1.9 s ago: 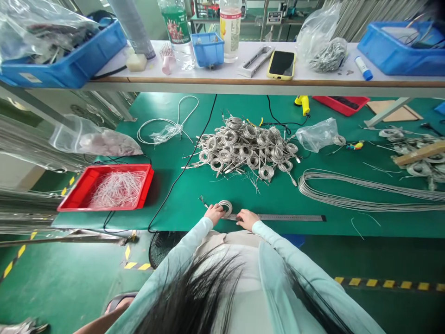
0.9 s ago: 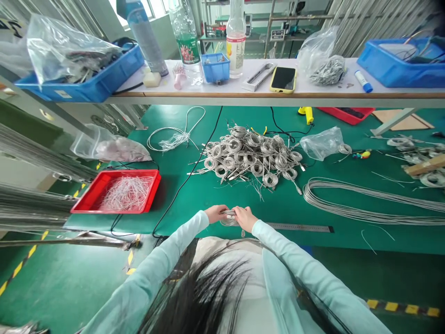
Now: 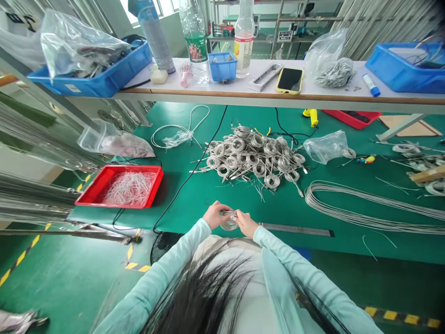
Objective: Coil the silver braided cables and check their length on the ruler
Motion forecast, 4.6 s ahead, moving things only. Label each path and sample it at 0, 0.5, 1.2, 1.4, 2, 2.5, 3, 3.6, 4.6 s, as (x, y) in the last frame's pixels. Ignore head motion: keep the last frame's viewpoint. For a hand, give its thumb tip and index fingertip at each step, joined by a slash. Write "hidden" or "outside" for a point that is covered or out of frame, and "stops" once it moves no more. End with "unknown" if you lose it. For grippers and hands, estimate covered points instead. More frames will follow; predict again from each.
left hand: (231, 216)/(231, 212) (225, 221)/(224, 219) (226, 226)/(228, 219) (227, 223)/(226, 220) (227, 223)/(226, 220) (228, 223)/(228, 219) (241, 214)/(238, 212) (223, 221)/(222, 221) (228, 222)/(227, 219)
right hand: (232, 219)/(232, 219) (229, 223)/(227, 219) (230, 224)/(230, 220) (234, 225)/(232, 219) (256, 235)/(252, 229) (258, 236)/(253, 230) (251, 199)/(250, 191) (229, 211)/(229, 206) (228, 213)/(230, 207)

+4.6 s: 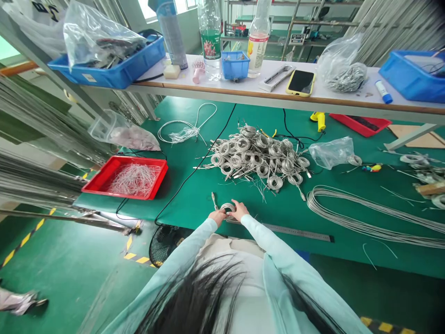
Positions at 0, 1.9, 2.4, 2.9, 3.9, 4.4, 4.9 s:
coiled silver braided cable: (228, 211) (227, 209) (228, 210) (241, 200) (236, 213) (220, 214) (214, 214)
right hand: (229, 210)/(231, 204) (248, 234)/(249, 224) (254, 226)/(251, 221) (258, 208)/(251, 202) (239, 217)/(235, 205) (263, 199)/(265, 199) (266, 207)/(269, 208)

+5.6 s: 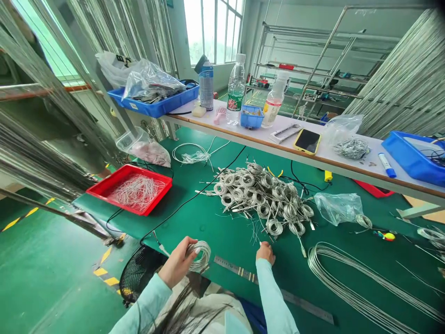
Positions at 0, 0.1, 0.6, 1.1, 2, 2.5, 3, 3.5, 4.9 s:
coiled silver braided cable: (199, 256) (198, 256) (225, 248) (229, 247) (237, 260) (235, 268) (238, 273) (238, 280) (240, 321)
thin white twist tie: (257, 236) (253, 236) (230, 254) (233, 255) (248, 255) (254, 272) (249, 274) (250, 280) (260, 319)
left hand: (200, 248)/(198, 247) (198, 247)/(196, 245) (223, 244)/(222, 241) (228, 240)/(228, 232) (244, 255)/(246, 248) (246, 274)/(245, 259) (253, 292)/(248, 260) (253, 296)/(241, 266) (258, 329)/(240, 282)
right hand: (258, 240)/(260, 243) (251, 243)/(253, 245) (230, 256)/(242, 269) (229, 260)/(229, 249) (251, 248)/(249, 254) (255, 277)/(256, 249) (242, 290)/(256, 266) (253, 325)/(255, 265) (260, 327)/(260, 318)

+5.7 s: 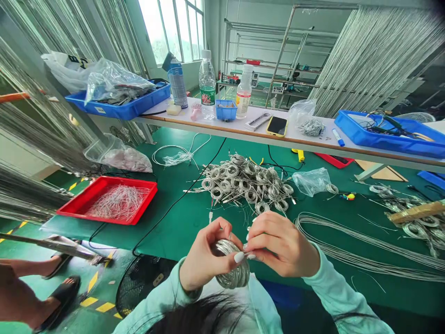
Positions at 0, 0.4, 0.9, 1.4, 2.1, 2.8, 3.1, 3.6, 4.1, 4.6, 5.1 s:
coiled silver braided cable: (232, 263) (224, 253) (223, 263) (222, 260) (225, 243) (224, 270) (228, 243) (224, 249) (224, 238) (225, 247) (225, 242)
thin white twist tie: (246, 254) (243, 247) (239, 256) (241, 251) (243, 243) (241, 260) (241, 238) (239, 244) (238, 233) (241, 243) (242, 238)
left hand: (246, 256)/(227, 240) (237, 256)/(223, 250) (242, 270)/(219, 249) (241, 263)/(219, 249) (240, 255)/(236, 262) (240, 276)/(222, 242) (238, 250)/(232, 256) (241, 258)/(217, 232) (236, 251)/(223, 255) (243, 265)/(222, 243) (240, 260)/(228, 260)
right hand: (250, 248)/(248, 250) (243, 246)/(243, 246) (241, 259)/(242, 261) (249, 258)/(240, 249) (241, 246)/(241, 248) (255, 263)/(244, 266) (243, 242)/(241, 242) (245, 235)/(241, 246) (242, 241)/(239, 236) (247, 238)/(245, 249) (246, 246)/(244, 244)

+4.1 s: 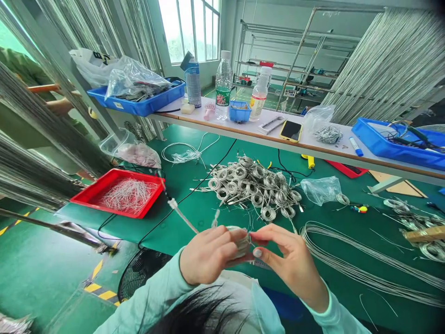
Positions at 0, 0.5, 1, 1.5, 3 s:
coiled silver braided cable: (235, 243) (237, 252) (237, 248) (238, 254) (238, 255)
thin white twist tie: (250, 239) (254, 250) (255, 246) (255, 254) (253, 250)
left hand: (247, 257)/(234, 260) (256, 274)/(234, 249) (252, 268)/(239, 267) (257, 280)/(232, 249) (258, 288)/(234, 254)
right hand: (254, 248)/(251, 243) (260, 246)/(258, 257) (260, 254)/(257, 251) (260, 248)/(260, 260) (259, 256)/(254, 243)

